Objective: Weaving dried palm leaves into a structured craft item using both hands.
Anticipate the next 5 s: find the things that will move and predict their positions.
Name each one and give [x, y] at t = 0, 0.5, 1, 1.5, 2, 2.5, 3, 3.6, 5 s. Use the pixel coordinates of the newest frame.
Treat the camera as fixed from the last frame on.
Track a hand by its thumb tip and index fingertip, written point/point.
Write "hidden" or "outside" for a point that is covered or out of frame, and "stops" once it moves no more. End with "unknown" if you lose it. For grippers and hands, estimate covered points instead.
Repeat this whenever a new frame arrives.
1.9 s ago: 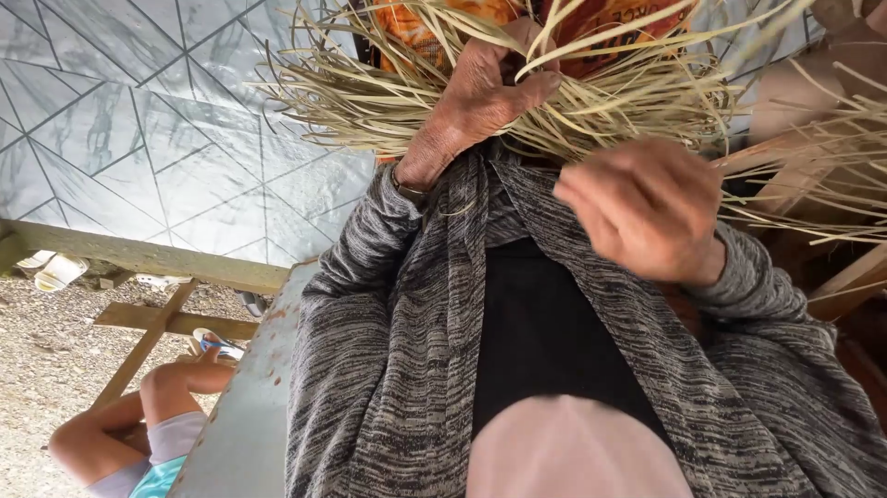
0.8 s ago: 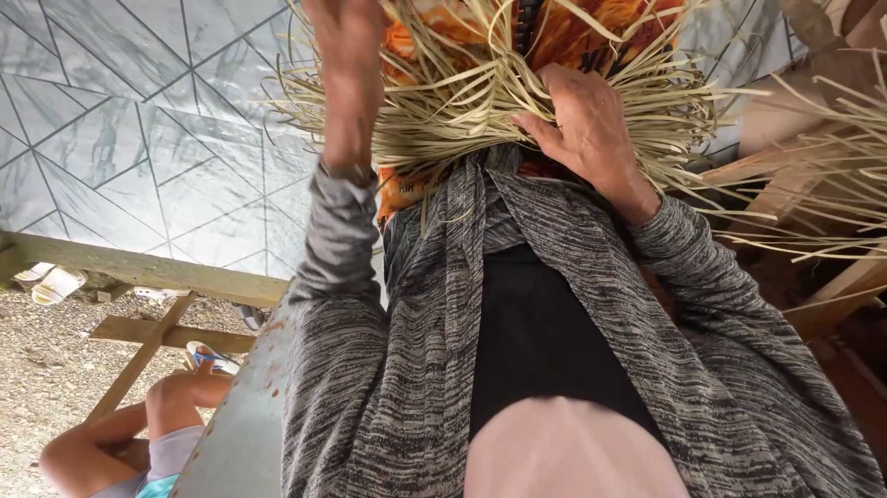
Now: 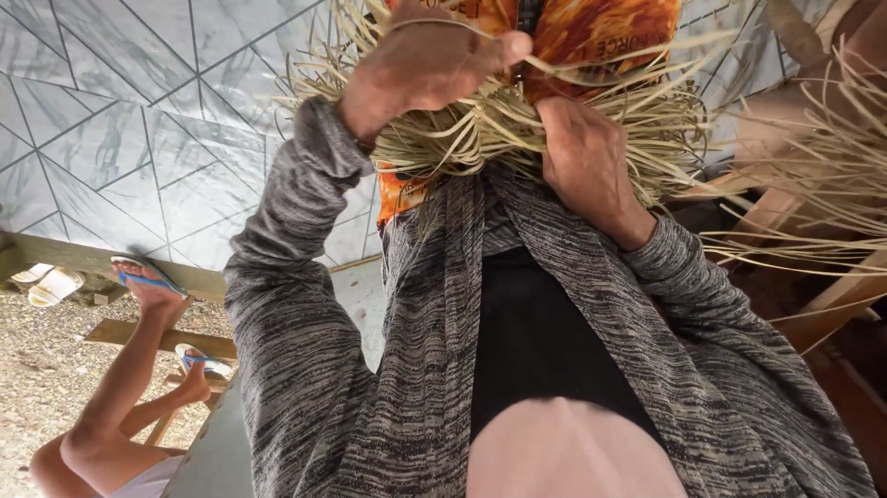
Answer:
woven palm leaf piece with loose strands: [492, 118] [508, 101] [486, 92] [491, 85] [519, 107] [537, 96] stops
left hand: [521, 49]/[451, 78] [231, 2]/outside [510, 119]/[447, 65] [456, 55]/[465, 71] [501, 84]/[494, 95] [524, 90]/[503, 104] [524, 88]/[491, 118] [523, 86]/[495, 115] [528, 86]/[497, 114]
right hand: [568, 125]/[551, 134] [557, 104]/[570, 101] [525, 90]/[569, 110] [531, 116]/[529, 78] [706, 183]/[692, 215] [787, 122]/[778, 125] [692, 78]/[691, 85] [730, 94]/[716, 104] [789, 133]/[778, 134]

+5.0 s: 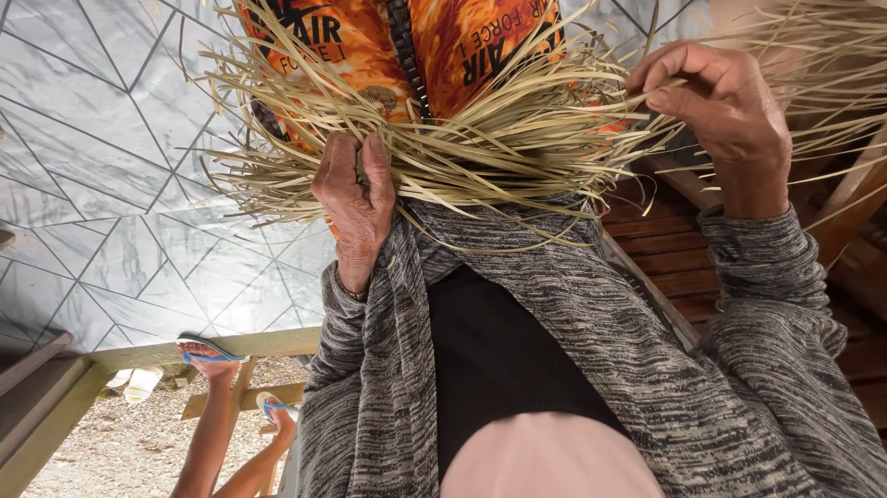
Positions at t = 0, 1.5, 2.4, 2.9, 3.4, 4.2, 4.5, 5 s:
woven palm leaf piece with loose strands: [392, 140] [391, 141] [371, 156] [348, 182] [352, 167] [339, 182] [338, 186] [351, 177]
left hand: [376, 142]/[364, 173] [367, 143]/[370, 165] [382, 157]/[348, 147] [378, 229]/[339, 197] [333, 170]/[328, 185] [322, 180]/[332, 191] [322, 179]/[328, 195] [340, 178]/[344, 183]
right hand: [649, 95]/[645, 96] [555, 173]/[558, 178] unknown

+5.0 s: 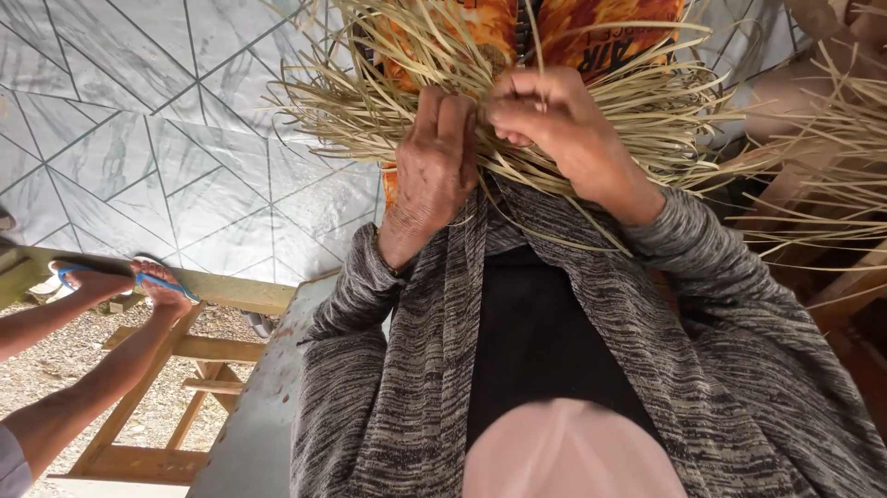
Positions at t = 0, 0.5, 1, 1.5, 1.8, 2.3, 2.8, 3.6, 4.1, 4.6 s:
left hand: [461, 108]/[465, 113] [453, 112]/[458, 126] [463, 107]/[463, 116] [461, 101]/[456, 124] [454, 119]/[456, 123] [471, 114]/[465, 121] [472, 109]/[463, 125] [471, 106]/[467, 113] [475, 110]/[471, 113] [479, 120]/[477, 128]
right hand: [483, 120]/[485, 126] [481, 93]/[477, 79] [476, 96]/[473, 87] [478, 140]/[481, 119] [501, 123]/[504, 127] [480, 107]/[492, 119] [483, 100]/[478, 83] [504, 129]/[516, 116] [513, 136]/[515, 131] [505, 128]/[502, 126]

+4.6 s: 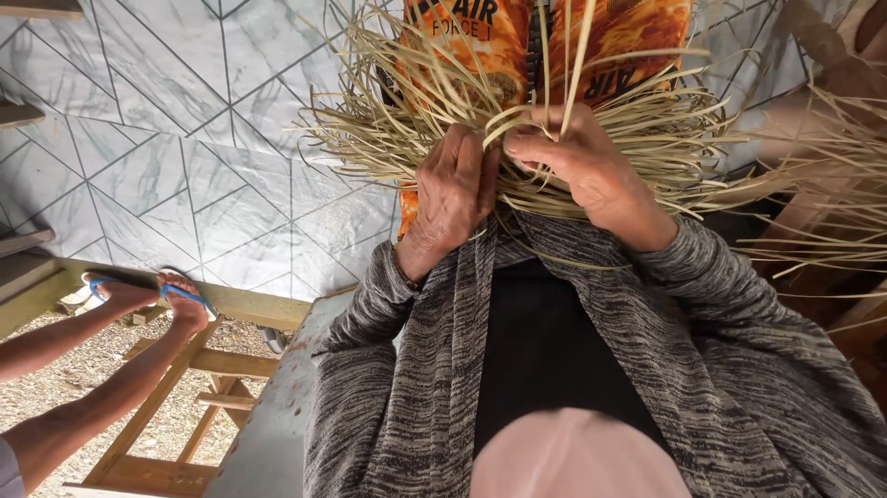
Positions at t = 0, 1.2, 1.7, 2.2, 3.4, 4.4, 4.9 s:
left hand: [489, 144]/[487, 151] [450, 99]/[462, 117] outside [429, 99]/[419, 79] [475, 143]/[479, 152] [499, 143]/[499, 152] [502, 143]/[514, 146]
right hand: [512, 151]/[509, 150] [521, 177]/[498, 153] [534, 176]/[509, 150] [538, 174]/[504, 149] [514, 172]/[513, 158] [517, 152]/[514, 159] [521, 140]/[523, 136]

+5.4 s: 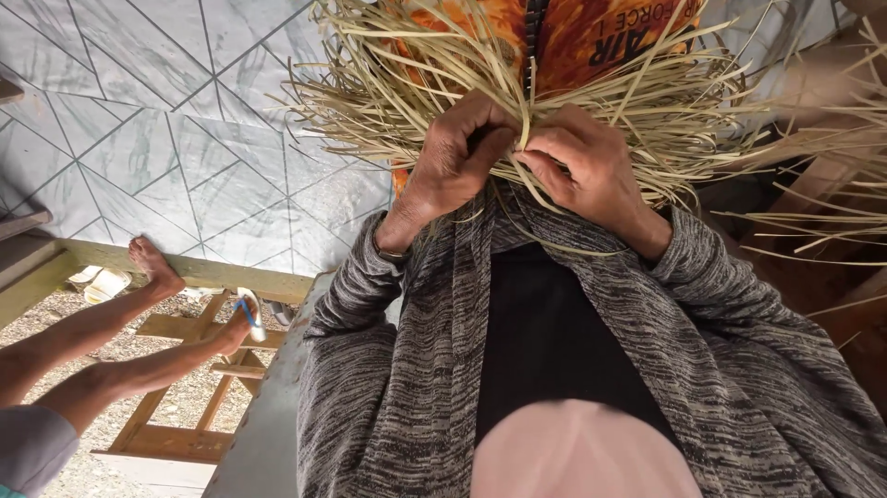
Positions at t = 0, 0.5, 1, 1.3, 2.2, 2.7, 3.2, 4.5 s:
left hand: [511, 129]/[512, 143] [523, 138]/[510, 150] [524, 140]/[515, 150] [528, 142]/[517, 151] [546, 145]/[512, 153] [530, 129]/[525, 150] [527, 125]/[531, 144] [531, 118]/[520, 123]
right hand: [517, 153]/[523, 142] [520, 119]/[532, 118] [529, 152]/[550, 141] [544, 147]/[554, 142] [531, 101]/[534, 121] [547, 93]/[545, 99] [529, 168]/[541, 165] [550, 154]/[553, 149]

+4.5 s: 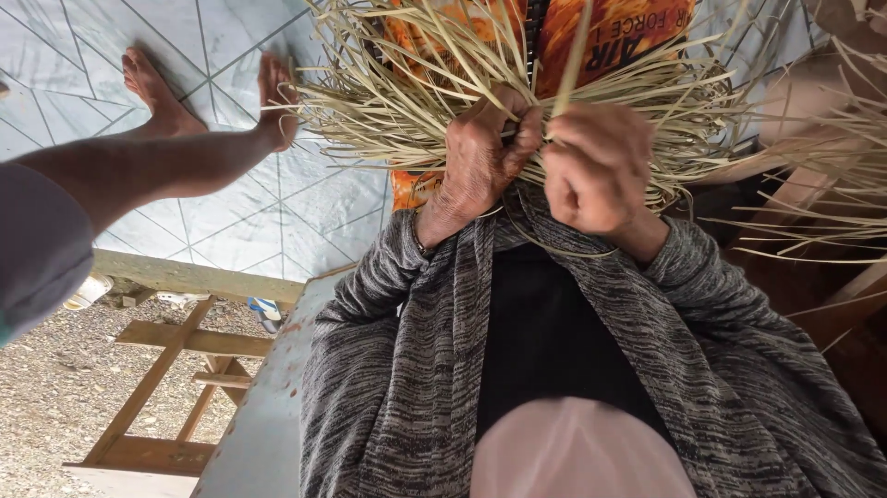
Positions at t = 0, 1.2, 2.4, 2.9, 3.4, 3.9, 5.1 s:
woven palm leaf piece with loose strands: [527, 113] [524, 96] [546, 84] [542, 82] [531, 83] stops
left hand: [534, 114]/[522, 119] [486, 105]/[482, 129] [517, 76]/[490, 116] [518, 76]/[493, 114] [508, 81]/[481, 118] stops
right hand: [552, 148]/[556, 144] [516, 139]/[544, 58] [774, 107]/[767, 108] [766, 107]/[769, 115] [842, 116]/[833, 111] [796, 76]/[787, 84] [780, 103]/[778, 105]

